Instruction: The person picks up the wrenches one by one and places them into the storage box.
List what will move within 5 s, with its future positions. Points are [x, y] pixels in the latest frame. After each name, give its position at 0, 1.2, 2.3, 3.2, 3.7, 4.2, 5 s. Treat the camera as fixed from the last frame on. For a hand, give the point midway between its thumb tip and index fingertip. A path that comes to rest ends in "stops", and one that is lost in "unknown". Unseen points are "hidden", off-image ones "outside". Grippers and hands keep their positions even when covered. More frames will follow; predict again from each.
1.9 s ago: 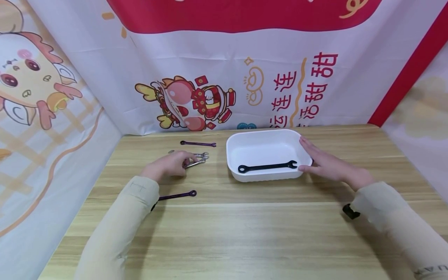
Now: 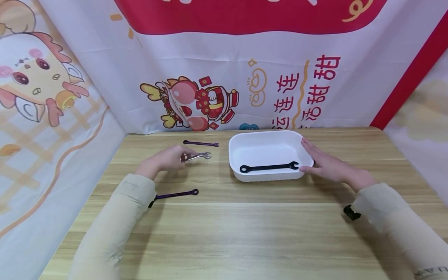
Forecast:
small silver combination wrench: [189, 159] [202, 152] [231, 151] [248, 149] [257, 150] [261, 149] [269, 153]
left hand: [187, 160] [201, 153] [229, 153] [246, 152] [254, 152] [259, 151] [267, 156]

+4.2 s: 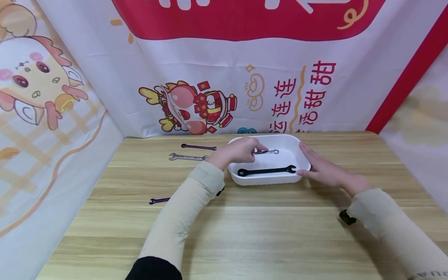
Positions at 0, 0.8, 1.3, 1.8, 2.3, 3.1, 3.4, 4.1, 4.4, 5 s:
small silver combination wrench: [259, 152] [266, 157] [265, 160] [265, 163] stops
left hand: [257, 155] [264, 159] [264, 162] [264, 164] [265, 165] [265, 166] [265, 166] [265, 163] [268, 160] [269, 150]

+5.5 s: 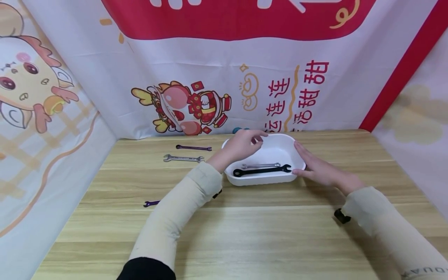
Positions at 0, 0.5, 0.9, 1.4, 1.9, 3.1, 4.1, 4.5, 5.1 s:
left hand: [261, 140] [248, 137] [238, 140] [226, 146] [216, 156] [185, 181] [175, 198] stops

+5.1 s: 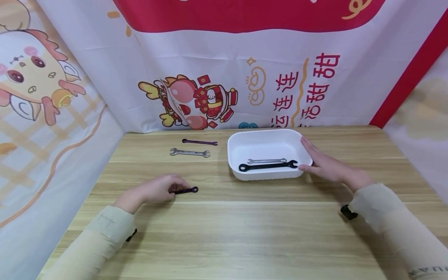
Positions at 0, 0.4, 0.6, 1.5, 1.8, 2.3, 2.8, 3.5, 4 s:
longer purple combination wrench: [174, 192] [176, 191] [177, 191] [178, 190] [178, 189] [179, 187] [182, 180] [186, 172] [190, 166]
left hand: [179, 192] [180, 191] [180, 190] [181, 189] [181, 188] [182, 186] [185, 179] [190, 170] [194, 164]

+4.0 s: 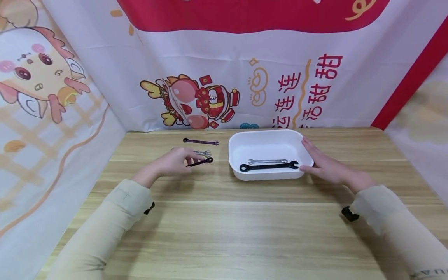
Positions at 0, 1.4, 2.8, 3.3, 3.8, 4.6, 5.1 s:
longer purple combination wrench: [190, 165] [208, 154] [249, 150] [262, 152] [267, 153] stops
left hand: [195, 164] [214, 154] [251, 151] [264, 154] [269, 154] stops

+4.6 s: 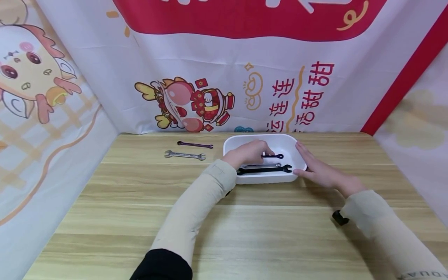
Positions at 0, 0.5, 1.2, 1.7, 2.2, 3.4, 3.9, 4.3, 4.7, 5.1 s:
left hand: [264, 158] [265, 158] [263, 160] [263, 160] [262, 160] [262, 150] [263, 144] [258, 135] [251, 130] [239, 129]

